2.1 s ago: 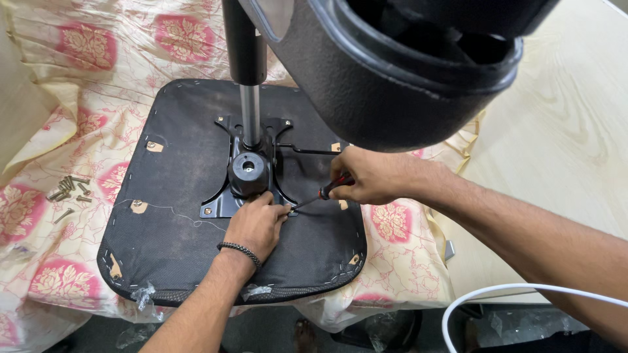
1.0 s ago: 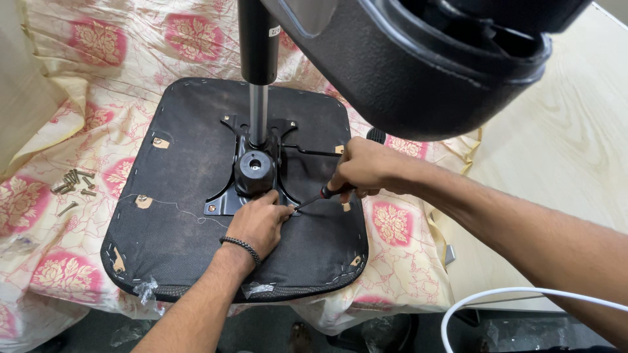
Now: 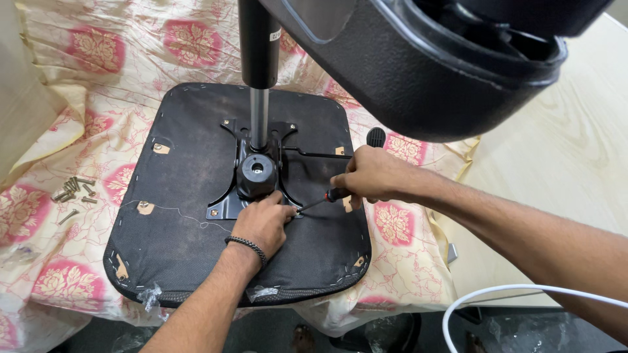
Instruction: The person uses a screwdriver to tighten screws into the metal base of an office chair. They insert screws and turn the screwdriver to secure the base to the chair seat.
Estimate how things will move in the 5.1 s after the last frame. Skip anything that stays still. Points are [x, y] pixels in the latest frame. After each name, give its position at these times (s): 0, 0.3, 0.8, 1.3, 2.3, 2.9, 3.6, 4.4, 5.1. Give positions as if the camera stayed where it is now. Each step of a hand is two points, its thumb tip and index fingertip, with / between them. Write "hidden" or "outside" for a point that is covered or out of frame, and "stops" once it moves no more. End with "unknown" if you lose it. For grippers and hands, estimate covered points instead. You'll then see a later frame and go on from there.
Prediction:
red and black screwdriver: [331, 196] [331, 196] [330, 201] [343, 170] [202, 219] [218, 223] [220, 225] [363, 220] [424, 202]
long brass-coloured screw: hidden hidden hidden hidden hidden hidden [101, 180] [319, 204] [375, 191]
left hand: [285, 218]/[294, 213] [283, 218]/[296, 213] [278, 222]/[295, 210] [280, 233]/[291, 210] [105, 206]/[94, 197] [111, 207]/[96, 201] [114, 182]/[106, 174] [321, 206]/[318, 197] [375, 192]/[375, 183]
right hand: [336, 183]/[356, 199] [343, 203]/[340, 194] [334, 200]/[347, 206] [355, 169]/[349, 179] [202, 239]/[214, 225] [221, 243]/[229, 235] [221, 242]/[226, 234] [373, 241]/[369, 229] [435, 217]/[432, 201]

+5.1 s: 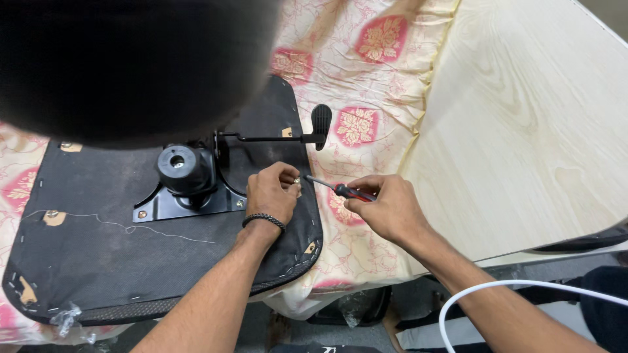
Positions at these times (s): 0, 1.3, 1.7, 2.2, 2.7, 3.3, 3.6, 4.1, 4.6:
red and black screwdriver: [341, 190] [329, 177] [326, 172] [320, 168] [315, 162] [310, 162] [307, 160] [308, 152] [307, 153]
long brass-coloured screw: [296, 182] [292, 194] [296, 195] [298, 196] [298, 197] [295, 195] hidden hidden hidden
left hand: [296, 184]/[296, 174] [289, 196]/[287, 181] [292, 197]/[293, 186] [299, 201]/[299, 189] [299, 201]/[299, 191] [293, 196]/[297, 181] [300, 169]/[303, 152] [312, 170]/[306, 155] [318, 169]/[309, 166]
right hand: [349, 205]/[351, 189] [343, 183]/[343, 166] [344, 176]/[338, 165] [334, 174]/[333, 154] [321, 162]/[327, 138] [296, 153]/[322, 139] [291, 140]/[324, 132] [312, 147]/[310, 124] [291, 154]/[325, 136]

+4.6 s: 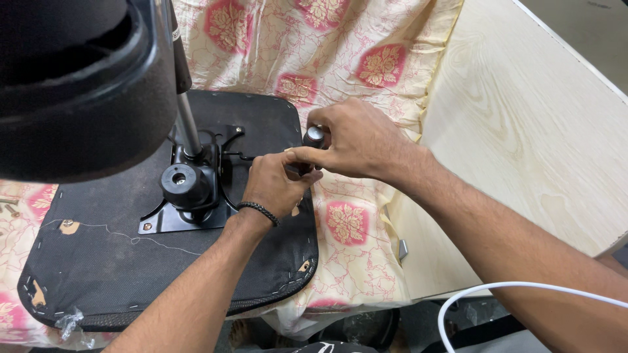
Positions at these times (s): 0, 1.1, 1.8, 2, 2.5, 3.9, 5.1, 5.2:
left hand: [321, 172]/[312, 170] [321, 172]/[310, 157] [322, 172]/[308, 160] [319, 169]/[313, 156] [322, 171]/[312, 157] [315, 165]/[313, 152] [321, 168]/[314, 142] [323, 168]/[309, 145]
right hand: [295, 158]/[328, 141] [312, 146]/[319, 130] [310, 145]/[333, 132] [310, 148]/[311, 119] [314, 145]/[328, 125] [321, 140]/[311, 115] [318, 142]/[319, 125] [315, 143]/[324, 126]

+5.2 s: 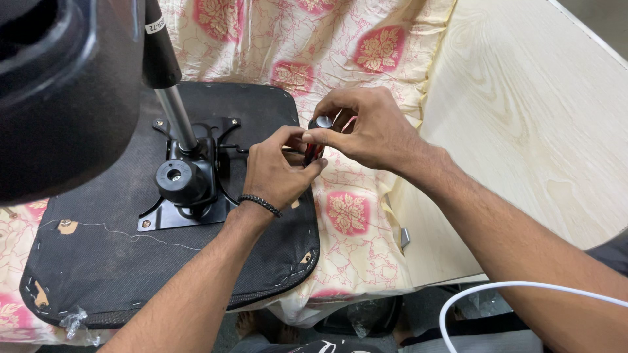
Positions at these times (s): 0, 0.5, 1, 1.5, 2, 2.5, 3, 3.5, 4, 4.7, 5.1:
red and black screwdriver: [313, 152] [309, 148] [312, 149] [311, 148] [314, 152] [322, 152] [318, 143] [314, 138] [312, 131] stops
left hand: [322, 161]/[306, 139] [316, 156]/[308, 142] [319, 161]/[303, 142] [322, 161]/[308, 148] [322, 164]/[310, 148] [325, 165]/[319, 147] [323, 155]/[312, 146] [322, 157]/[309, 143] [321, 149]/[307, 141] stops
right hand: [311, 136]/[320, 118] [321, 134]/[314, 110] [318, 139]/[310, 117] [324, 140]/[311, 116] [322, 146]/[319, 123] [326, 147]/[325, 135] [316, 136]/[323, 128] [320, 137]/[309, 113] [313, 138]/[309, 112] [311, 134]/[314, 118] [317, 134]/[309, 120]

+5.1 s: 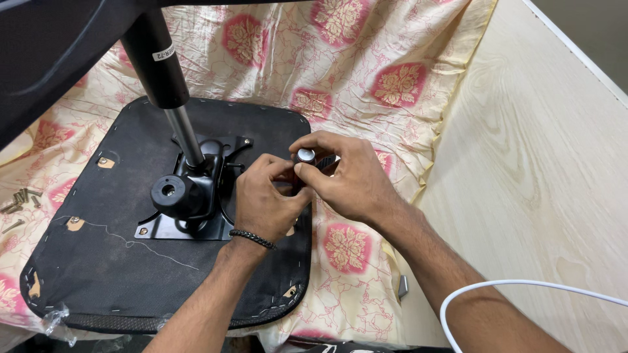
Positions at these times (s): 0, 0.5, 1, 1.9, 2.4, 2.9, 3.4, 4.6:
right hand: [300, 168]/[296, 152] [292, 165]/[299, 148] [290, 174]/[304, 158] [295, 170]/[299, 150] [301, 174]/[298, 151] [290, 172]/[309, 157] [290, 172]/[297, 149] [299, 171]/[296, 154]

